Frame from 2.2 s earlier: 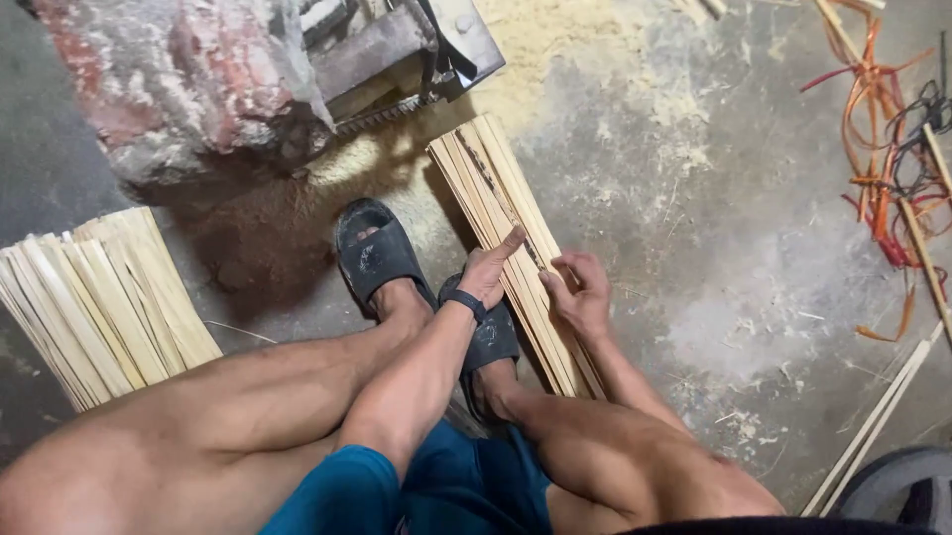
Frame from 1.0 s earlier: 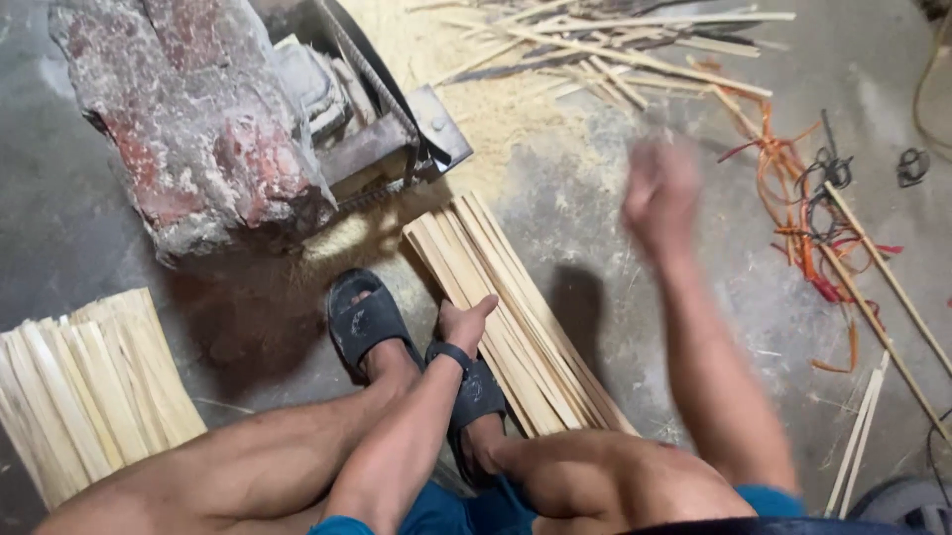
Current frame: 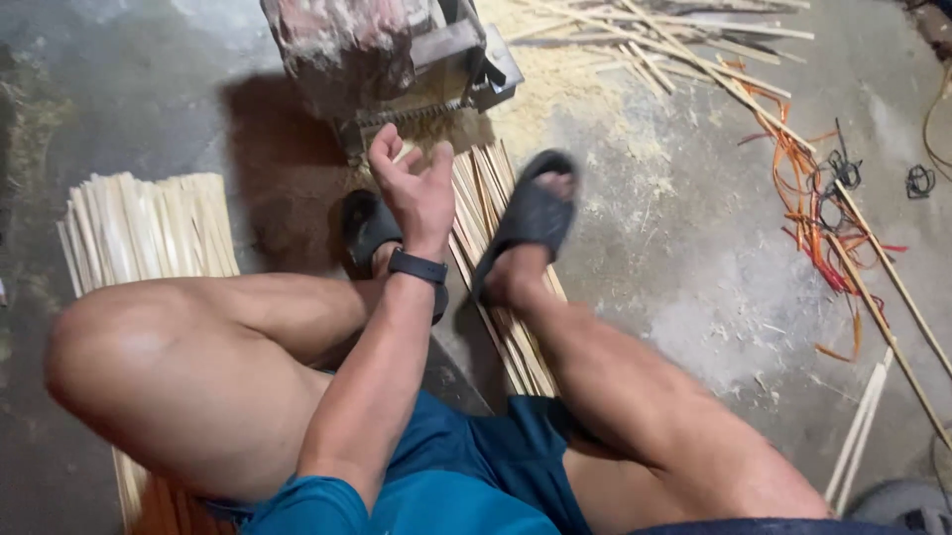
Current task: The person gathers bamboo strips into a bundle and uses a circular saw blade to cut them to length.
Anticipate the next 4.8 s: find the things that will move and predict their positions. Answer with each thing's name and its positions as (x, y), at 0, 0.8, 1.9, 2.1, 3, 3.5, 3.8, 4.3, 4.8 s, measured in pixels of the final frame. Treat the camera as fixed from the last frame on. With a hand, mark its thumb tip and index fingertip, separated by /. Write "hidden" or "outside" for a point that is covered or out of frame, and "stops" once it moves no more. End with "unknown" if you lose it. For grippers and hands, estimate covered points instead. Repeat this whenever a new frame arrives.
bundle of bamboo strips: (503, 275) (511, 317) (494, 301) (652, 525) (871, 352) (857, 230) (549, 260) (541, 244) (539, 239)
bundle of bamboo strips: hidden hidden (415, 257) (444, 290) (417, 318) (431, 337) stops
left hand: (449, 152)/(394, 134) (536, 352)/(538, 345) (484, 338)/(493, 328) (475, 352)/(482, 329) (449, 371)/(457, 343) (485, 302)/(471, 270) (522, 189)/(524, 173) (517, 176)/(519, 177) (510, 167)/(514, 173)
right hand: (533, 310)/(561, 298) (637, 492)/(655, 505) unknown

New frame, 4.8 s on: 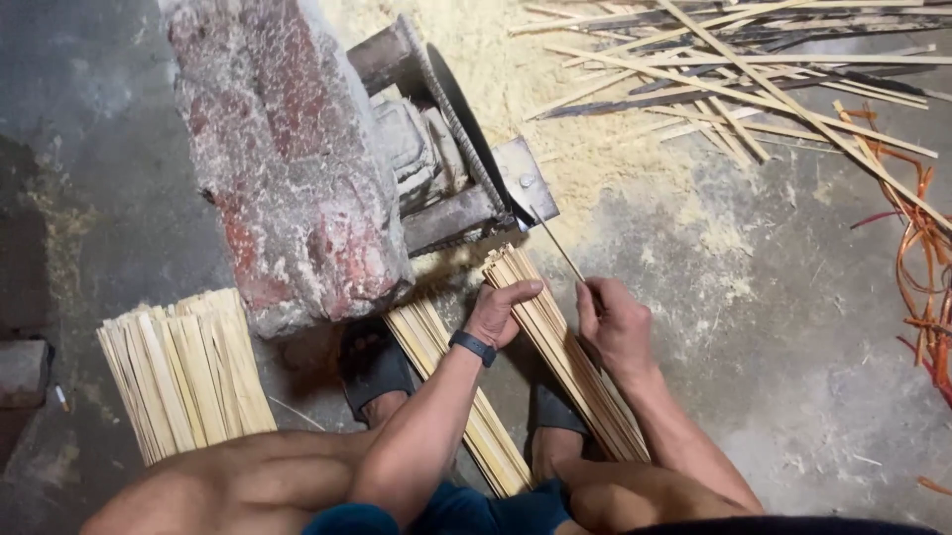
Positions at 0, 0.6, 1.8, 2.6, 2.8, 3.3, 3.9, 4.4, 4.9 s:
bundle of bamboo strips: (565, 357) (551, 346) stops
thin bamboo strip: (577, 276) (539, 260) (531, 248) hidden hidden hidden hidden hidden hidden
left hand: (536, 284)/(543, 279) (525, 273)/(524, 263) (520, 271)/(522, 270) (515, 270)/(521, 264) (517, 271)/(518, 265) (522, 273)/(528, 267) (519, 272)/(527, 267) (525, 268)/(525, 262) (516, 277)/(507, 267)
right hand: (583, 288)/(588, 285) (537, 261)/(544, 267) (531, 256)/(530, 249) (536, 262)/(533, 257) (528, 249)/(526, 244) (552, 297)/(552, 287) (549, 275)/(547, 265) (558, 281)/(557, 273) (534, 257)/(532, 249)

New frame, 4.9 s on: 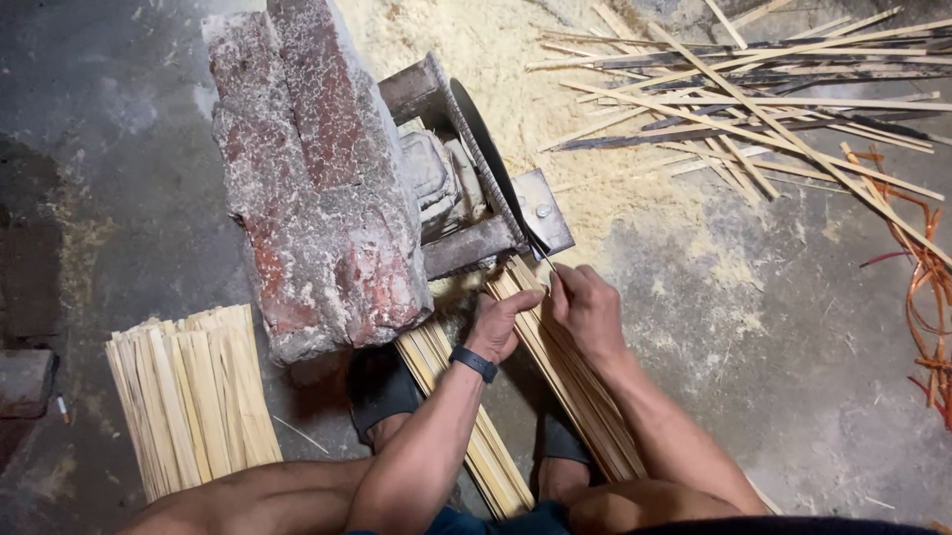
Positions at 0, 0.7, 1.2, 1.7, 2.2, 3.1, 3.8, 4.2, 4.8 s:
left hand: (534, 298)/(524, 287) (543, 294)/(544, 287) (539, 291)/(540, 289) (542, 299)/(540, 291) (546, 295)/(548, 287) (544, 296)/(544, 286) (544, 298)/(537, 288) (539, 303)/(538, 301) (545, 300)/(546, 289)
right hand: (555, 279)/(553, 272) (577, 314)/(576, 308) (569, 296)/(567, 289) (558, 292)/(559, 286) (580, 325)/(581, 312) (571, 322)/(574, 312) (579, 325)/(581, 313) (550, 283)/(552, 279) (570, 325)/(568, 319)

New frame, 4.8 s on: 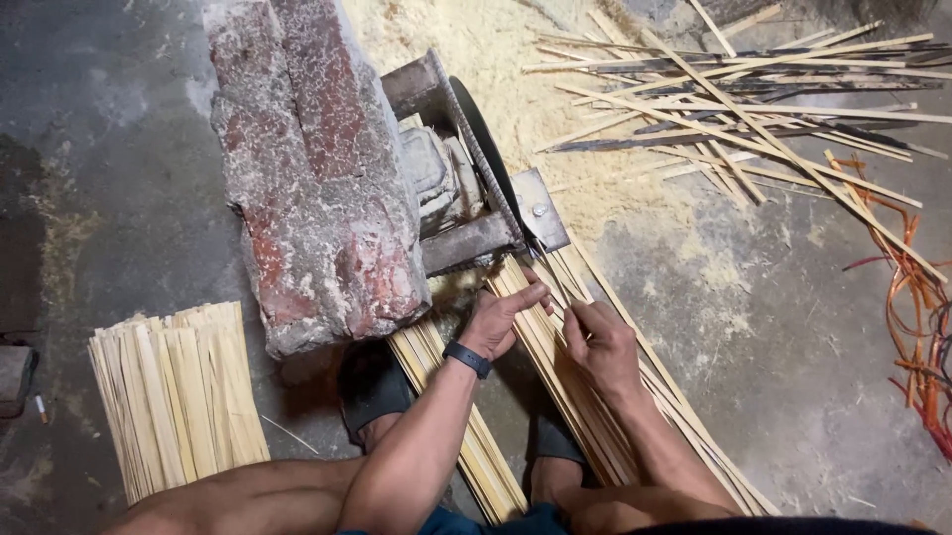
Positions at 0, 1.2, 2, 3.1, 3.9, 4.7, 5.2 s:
left hand: (541, 292)/(542, 281) (542, 292)/(539, 285) (541, 285)/(537, 276) (544, 287)/(543, 277) (543, 285)/(543, 269) (544, 285)/(518, 276) (542, 287)/(497, 284)
right hand: (566, 316)/(565, 311) (578, 298)/(577, 295) (571, 291)/(571, 289) (569, 307)/(571, 298) (570, 298)/(569, 293) (566, 296)/(565, 289) (576, 305)/(576, 294)

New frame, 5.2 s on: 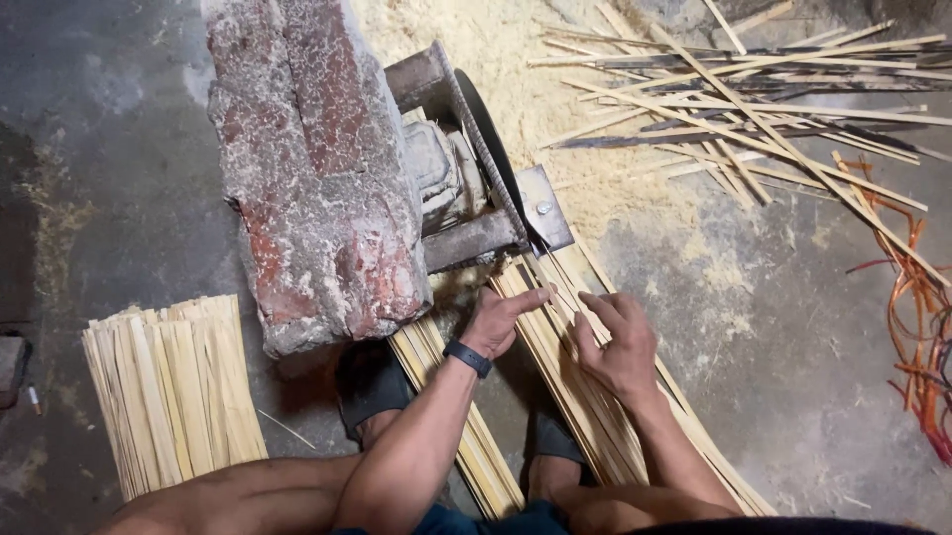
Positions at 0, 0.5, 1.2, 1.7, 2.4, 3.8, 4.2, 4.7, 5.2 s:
left hand: (544, 291)/(498, 287) (540, 287)/(494, 293) (547, 290)/(548, 278) (545, 289)/(493, 287) (543, 290)/(528, 293) (551, 294)/(519, 282) (552, 292)/(539, 287) (563, 292)/(561, 276) (545, 305)/(541, 311)
right hand: (579, 311)/(579, 299) (565, 290)/(563, 285) (572, 304)/(572, 295) (583, 313)/(582, 304) (575, 299)/(576, 294) (594, 326)/(594, 309) (589, 345)/(587, 342) (592, 316)/(589, 313) (556, 283)/(554, 286)

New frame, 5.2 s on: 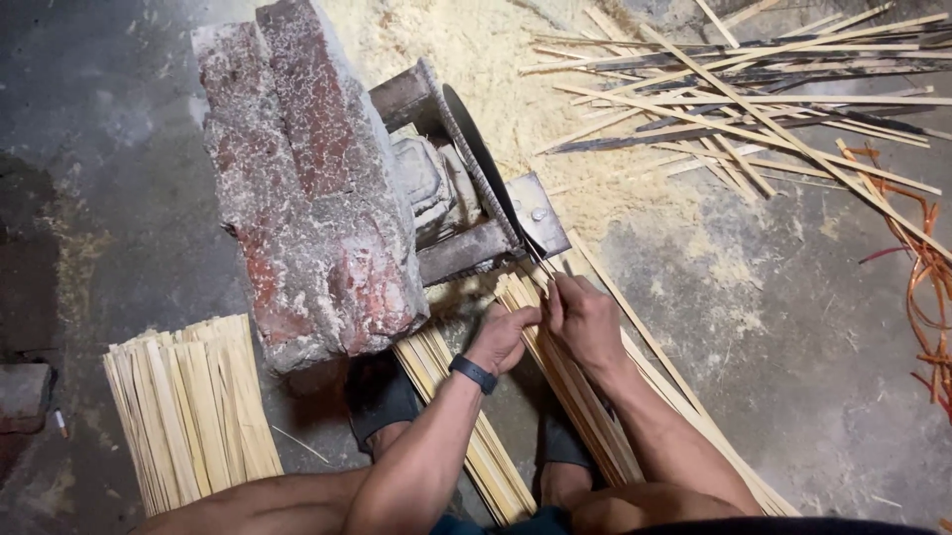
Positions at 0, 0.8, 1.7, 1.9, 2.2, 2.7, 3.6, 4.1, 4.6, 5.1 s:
left hand: (542, 307)/(539, 314) (542, 306)/(539, 285) (540, 301)/(537, 299) (543, 294)/(546, 293) (543, 292)/(527, 284) (540, 292)/(536, 285) (553, 294)/(551, 286) (547, 302)/(542, 298) (550, 301)/(545, 288) (552, 302)/(550, 291)
right hand: (550, 286)/(548, 289) (551, 286)/(548, 284) (552, 289)/(552, 283) (579, 324)/(583, 310) (567, 310)/(568, 302) (578, 315)/(579, 305) (587, 337)/(589, 322) (576, 303)/(573, 298) (575, 311)/(575, 305) (595, 332)/(593, 330)

